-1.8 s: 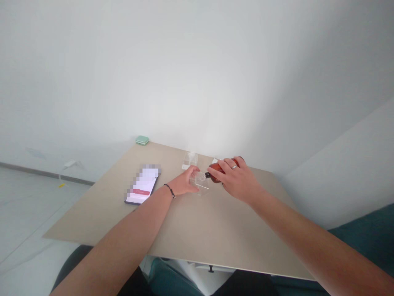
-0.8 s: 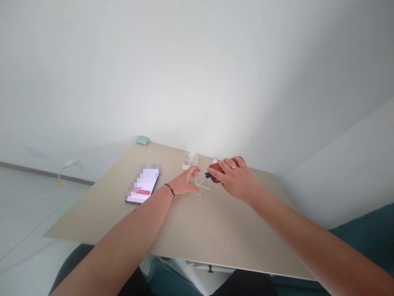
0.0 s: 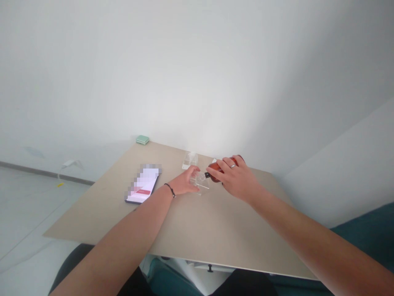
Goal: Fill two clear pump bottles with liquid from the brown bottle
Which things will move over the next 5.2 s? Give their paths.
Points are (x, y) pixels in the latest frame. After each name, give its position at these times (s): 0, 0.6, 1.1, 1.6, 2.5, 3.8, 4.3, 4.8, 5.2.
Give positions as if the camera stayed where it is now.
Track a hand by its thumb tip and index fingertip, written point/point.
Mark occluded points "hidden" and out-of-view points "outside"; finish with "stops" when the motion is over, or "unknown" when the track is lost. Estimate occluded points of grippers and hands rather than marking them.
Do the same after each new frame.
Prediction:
brown bottle: (220, 169) (220, 169) (221, 168) (220, 167) (218, 164) (219, 158) (219, 158) (218, 166) (219, 168)
right hand: (224, 175)/(209, 169) (224, 174)/(209, 169) (222, 173)/(208, 169) (220, 173)/(207, 169) (216, 171)/(205, 170) (210, 171)/(203, 169) (210, 171)/(203, 170) (214, 172)/(204, 168) (220, 175)/(217, 157)

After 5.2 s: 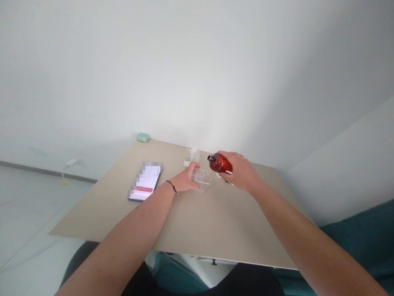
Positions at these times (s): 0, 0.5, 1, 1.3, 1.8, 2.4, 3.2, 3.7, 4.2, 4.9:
brown bottle: (222, 164) (217, 153) (211, 157) stops
white pump cap with tube: hidden (221, 174) (221, 174) (221, 174) (221, 174) (220, 174) (230, 163) (230, 168) (208, 164) (190, 156)
white paper tissue: hidden (247, 172) (247, 172) (247, 172) (247, 172) (247, 172) (247, 172) (247, 172) (247, 172) (235, 173)
left hand: (199, 187)/(200, 169) (198, 187)/(199, 170) (198, 188)/(199, 170) (199, 188)/(200, 170) (199, 188)/(200, 171) (199, 188)/(199, 171) (199, 188)/(200, 171) (202, 187)/(201, 164) (203, 170)/(206, 163) (195, 169)/(195, 169)
right hand: (222, 172)/(219, 153) (213, 153)/(225, 142) (206, 160)/(218, 148) (230, 161)/(236, 153) (227, 179)/(226, 172) (220, 178)/(215, 174) (228, 163)/(227, 159) (227, 171)/(228, 166) (202, 181)/(196, 166) (233, 174)/(235, 171)

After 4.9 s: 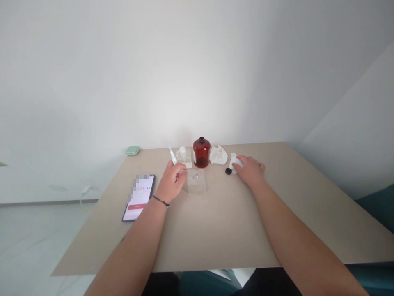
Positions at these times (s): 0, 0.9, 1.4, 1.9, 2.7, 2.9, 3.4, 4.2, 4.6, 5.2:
white pump cap with tube: (174, 160) (179, 162) (179, 163) (180, 163) (179, 162) (179, 162) (174, 158) (203, 161) (202, 166) (195, 171)
white paper tissue: (235, 162) (209, 167) (185, 172) (190, 172) (186, 172) (205, 164) (226, 171) (236, 176) stops
left hand: (185, 171)/(187, 171) (197, 190)/(192, 170) (197, 190)/(193, 170) (197, 189)/(192, 169) (197, 189)/(193, 169) (198, 189)/(194, 169) (183, 169)/(190, 165) (198, 180)/(184, 156) (208, 187)/(192, 162) (209, 186)/(193, 160)
right hand: (235, 163)/(237, 158) (193, 172)/(194, 176) (195, 184)/(193, 187) (194, 175)/(189, 172) (195, 179)/(194, 185) (213, 162)/(209, 163) (228, 167)/(221, 162) (206, 166)/(205, 158) (206, 166)/(201, 162) (197, 173)/(198, 174)

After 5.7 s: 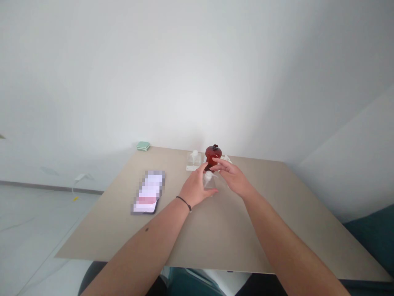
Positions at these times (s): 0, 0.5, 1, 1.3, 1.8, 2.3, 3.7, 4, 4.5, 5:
left hand: (216, 191)/(207, 163) (211, 189)/(216, 174) (209, 188)/(215, 174) (208, 188)/(215, 174) (208, 190)/(209, 173) (209, 189)/(213, 172) (210, 190)/(209, 172) (209, 190)/(209, 172) (209, 189)/(211, 173) (209, 189)/(213, 173)
right hand: (218, 169)/(211, 159) (208, 179)/(209, 167) (207, 181)/(209, 166) stops

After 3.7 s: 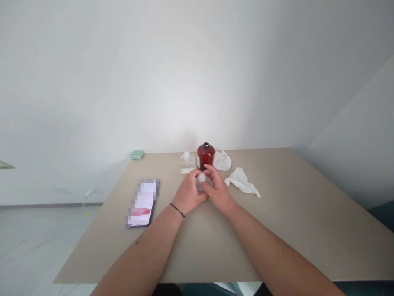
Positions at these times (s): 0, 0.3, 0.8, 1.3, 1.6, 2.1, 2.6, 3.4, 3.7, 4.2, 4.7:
white paper tissue: (242, 182) (242, 182) (242, 182) (242, 182) (242, 182) (242, 182) (242, 182) (242, 182) (242, 182) (236, 179) (210, 178)
right hand: (202, 183)/(203, 166) (201, 183)/(203, 166) (203, 183)/(202, 166) (203, 184)/(202, 166) (201, 184)/(201, 167) (203, 183)/(204, 163) (202, 183)/(203, 165) (203, 183)/(202, 165) (201, 183)/(200, 168) (235, 181)/(237, 177) (215, 180)/(209, 175)

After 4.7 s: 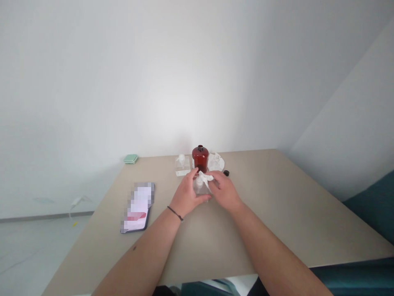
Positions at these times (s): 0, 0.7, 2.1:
white paper tissue: (205, 178) (205, 175) (214, 185)
left hand: (208, 195)/(197, 169) (199, 176)/(192, 172) (190, 173)/(201, 177)
right hand: (210, 180)/(204, 176) (208, 174)/(202, 179) (213, 173)/(209, 183)

